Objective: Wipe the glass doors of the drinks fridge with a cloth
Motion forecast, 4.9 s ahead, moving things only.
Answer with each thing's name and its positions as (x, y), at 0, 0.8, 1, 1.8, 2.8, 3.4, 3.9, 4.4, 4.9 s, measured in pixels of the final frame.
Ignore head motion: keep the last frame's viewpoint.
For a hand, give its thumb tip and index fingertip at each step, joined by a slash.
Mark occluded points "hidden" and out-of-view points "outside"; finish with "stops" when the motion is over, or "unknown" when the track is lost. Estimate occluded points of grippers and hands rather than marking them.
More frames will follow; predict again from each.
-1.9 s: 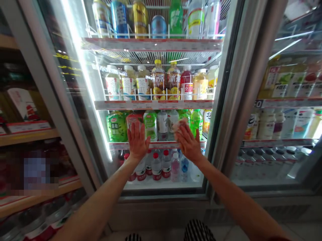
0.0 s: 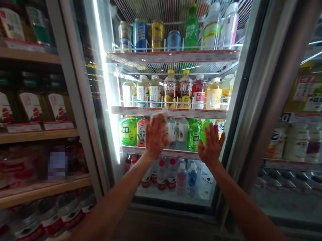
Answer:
small pale pink cleaning cloth: (160, 126) (145, 126) (135, 125) (108, 114) (148, 87) (148, 68) (116, 49) (124, 66) (159, 75)
left hand: (167, 133)/(166, 121) (152, 134)/(151, 121) (144, 132)/(138, 120) (126, 121)/(116, 108) (144, 98)/(147, 82) (149, 79)/(149, 59) (136, 64)/(128, 41) (133, 71)/(128, 55) (149, 101)/(138, 81)
right hand: (198, 139)/(206, 127) (197, 140)/(201, 128) (193, 138)/(196, 126) (184, 130)/(184, 118) (190, 106)/(191, 89) (195, 81)/(198, 61) (196, 81)/(199, 61) (194, 82)/(198, 65) (150, 91)/(150, 75)

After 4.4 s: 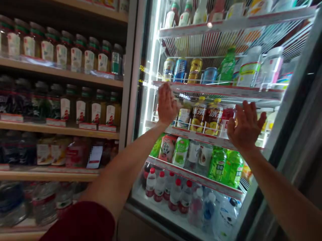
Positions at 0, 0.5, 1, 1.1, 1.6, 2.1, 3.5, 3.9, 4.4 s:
small pale pink cleaning cloth: (170, 98) (197, 108) (250, 115) (220, 118) (220, 122) (248, 135) (278, 156) (277, 163) (262, 158)
left hand: (175, 102)/(175, 90) (183, 126)/(177, 109) (181, 125)/(176, 110) (180, 125)/(176, 110) (190, 137)/(189, 122) (190, 137)/(189, 123) (193, 146)/(194, 134) unknown
right hand: (230, 119)/(236, 105) (186, 119)/(189, 106) (223, 127)/(234, 112) (215, 131)/(220, 116) (221, 137)/(223, 122) (236, 148)/(243, 134) (248, 163)/(262, 152) (249, 170)/(263, 160) (238, 167)/(248, 155)

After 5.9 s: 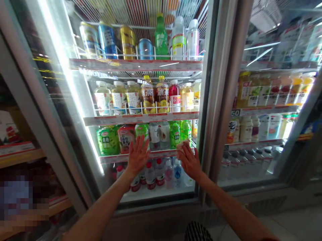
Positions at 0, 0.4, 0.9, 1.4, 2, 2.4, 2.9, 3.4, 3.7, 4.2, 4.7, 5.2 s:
small pale pink cleaning cloth: (183, 148) (173, 144) (165, 145) (165, 132) (160, 119) (155, 123) (140, 142) (135, 144) (140, 116) (144, 112) (153, 128) (156, 132)
left hand: (150, 149)/(149, 140) (148, 153)/(149, 143) (148, 153)/(149, 143) (146, 154)/(148, 144) (134, 155)/(135, 144) (128, 155)/(125, 143) (127, 155)/(125, 143) (128, 154)/(125, 143) (130, 149)/(124, 138) (151, 126)/(148, 113) (146, 137)/(149, 127) (149, 140)/(155, 131)
right hand: (184, 155)/(180, 146) (178, 151)/(172, 143) (171, 152)/(163, 146) (170, 144)/(163, 136) (159, 138)/(153, 128) (154, 141)/(148, 131) (149, 149)/(138, 143) (146, 148)/(134, 142) (143, 128)/(136, 115) (162, 123)/(162, 108) (164, 123)/(161, 110) (165, 123)/(162, 110)

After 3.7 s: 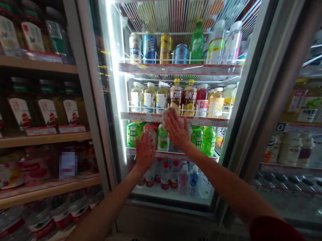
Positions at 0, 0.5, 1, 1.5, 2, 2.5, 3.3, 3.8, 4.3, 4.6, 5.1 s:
small pale pink cleaning cloth: (170, 116) (175, 112) (180, 129) (183, 133) (163, 125) (149, 119) (178, 125) (147, 123) (148, 109) (148, 100) (130, 80)
left hand: (156, 146)/(154, 134) (179, 127)/(178, 114) (172, 137)/(177, 128) (174, 140)/(183, 132) (162, 130)/(165, 120) (156, 125)/(156, 114) (171, 132)/(178, 124) (151, 128)/(153, 119) unknown
right hand: (171, 128)/(167, 115) (190, 126)/(194, 111) (192, 126)/(192, 112) (193, 126)/(194, 113) (193, 126)/(195, 113) (193, 126)/(195, 112) (194, 126)/(195, 112) (194, 126)/(194, 113) (194, 126)/(194, 114) (196, 108)/(199, 92) (204, 104)/(208, 89)

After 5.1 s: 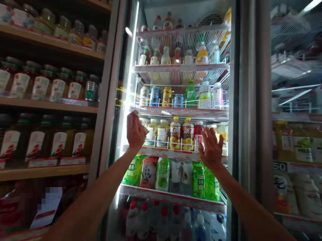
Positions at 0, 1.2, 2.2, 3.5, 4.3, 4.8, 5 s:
small pale pink cleaning cloth: (137, 123) (226, 150) (182, 160) (145, 166) (127, 182) (123, 159) (115, 198)
left hand: (146, 129)/(144, 117) (220, 155)/(235, 148) (177, 173)/(186, 165) (149, 176)/(148, 164) (114, 187)/(112, 172) (106, 199)/(102, 182) (106, 203)/(103, 186)
right hand: (199, 143)/(201, 131) (245, 141)/(253, 125) (200, 153)/(202, 140) (157, 178)/(150, 169) (132, 190)/(124, 182) (122, 182)/(115, 174) (121, 206)/(112, 200)

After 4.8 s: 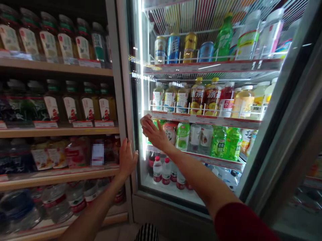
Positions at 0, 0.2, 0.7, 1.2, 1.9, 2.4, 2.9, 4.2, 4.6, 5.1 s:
small pale pink cleaning cloth: (146, 121) (145, 151) (177, 150) (202, 139) (216, 158) (244, 165) (220, 155) (173, 132) (157, 130) (139, 139)
left hand: (137, 151)/(132, 139) (138, 154)/(133, 142) (160, 156)/(157, 144) (178, 155)/(176, 142) (185, 157)/(185, 143) (196, 163)/(198, 150) (186, 165)/(186, 152) (154, 154)/(151, 142) (144, 151)/(140, 140) (132, 147)/(127, 137)
right hand: (148, 140)/(141, 133) (150, 157)/(142, 152) (184, 156)/(176, 149) (201, 154)/(196, 144) (217, 165)/(213, 154) (240, 172)/(239, 159) (219, 170)/(214, 161) (175, 150)/(168, 140) (161, 146)/(153, 138) (145, 147)/(137, 142)

